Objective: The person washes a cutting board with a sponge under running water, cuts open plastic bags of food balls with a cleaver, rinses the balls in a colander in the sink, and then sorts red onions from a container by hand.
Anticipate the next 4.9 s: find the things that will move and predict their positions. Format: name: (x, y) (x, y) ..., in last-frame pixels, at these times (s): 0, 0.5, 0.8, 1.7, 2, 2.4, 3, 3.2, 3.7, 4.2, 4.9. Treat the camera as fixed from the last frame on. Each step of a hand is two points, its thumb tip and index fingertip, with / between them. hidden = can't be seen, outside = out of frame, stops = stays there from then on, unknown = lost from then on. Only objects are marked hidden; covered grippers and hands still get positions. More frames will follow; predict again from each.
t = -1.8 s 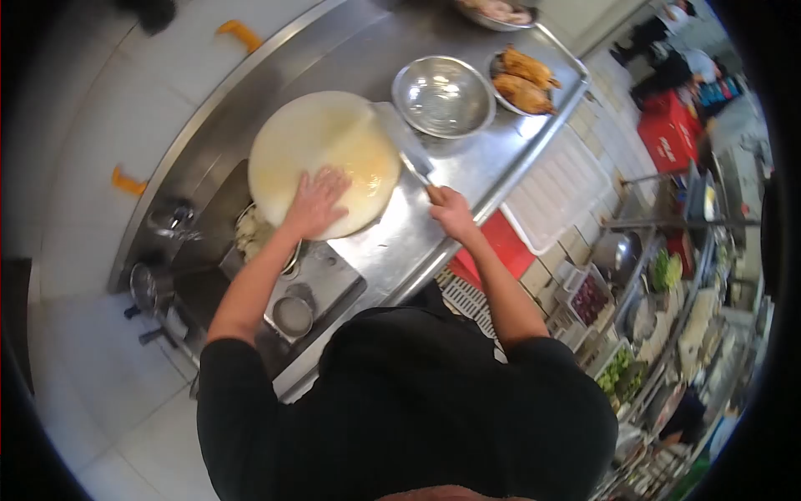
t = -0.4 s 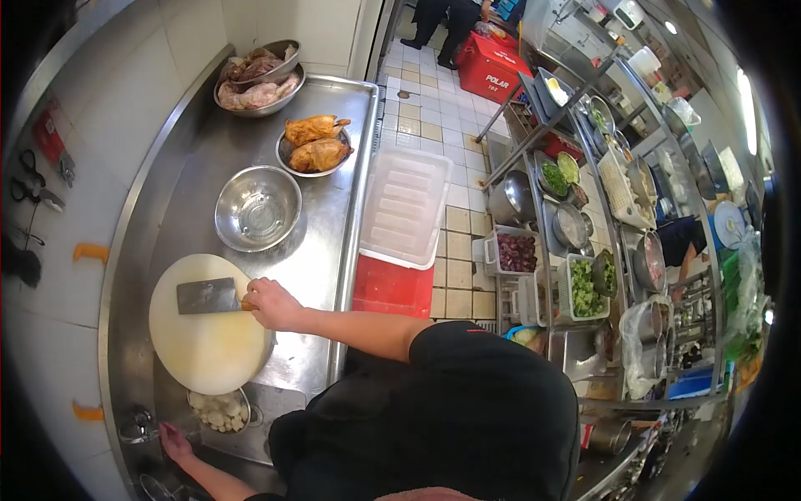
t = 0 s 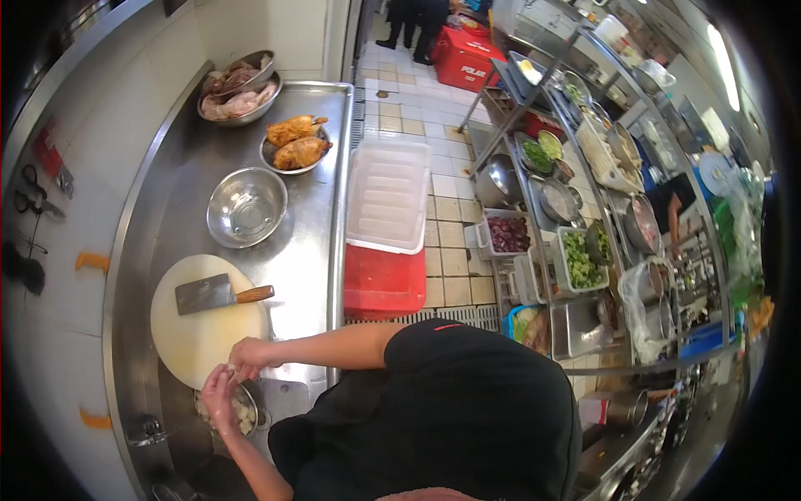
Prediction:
left hand: (220, 374)/(220, 366) (286, 374)/(286, 370) (310, 352)/(309, 347) (444, 283)/(439, 281) (461, 243)/(457, 244) (477, 243)/(474, 245) (478, 254)/(475, 256) (478, 251)/(476, 253) (492, 232)/(491, 235) stops
right hand: (235, 366)/(233, 368) (348, 314)/(345, 317) (460, 300)/(459, 302) (520, 299)/(519, 300) (526, 280)/(525, 282) (505, 240)/(506, 243) (498, 227)/(504, 225) (497, 233)/(503, 230) (496, 228)/(491, 233) (510, 236)/(518, 232) (507, 227)/(510, 230)

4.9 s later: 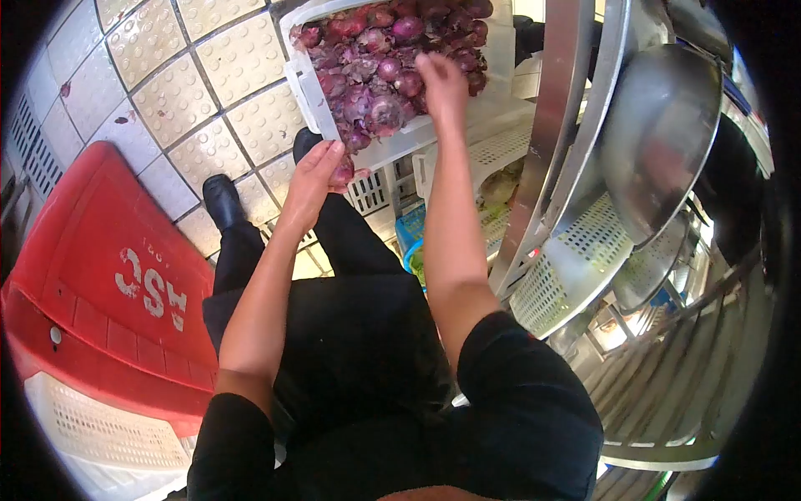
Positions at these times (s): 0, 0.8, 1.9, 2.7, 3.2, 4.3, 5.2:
red onion: (340, 170) (341, 171) (339, 166) (326, 161) (320, 159) (404, 274) (309, 500)
handful of red onions: hidden hidden hidden hidden (476, 20) (442, 320) outside
left hand: (339, 144)/(349, 150) (353, 156)/(348, 153) (354, 152)/(350, 151) (341, 142)/(336, 139) (329, 136)/(330, 137) (400, 284)/(400, 207) outside
right hand: (414, 60)/(427, 57) (402, 62)/(408, 54) (450, 27)/(442, 16) outside/(487, 20) (465, 2)/(479, 21) (492, 322)/(439, 279) outside

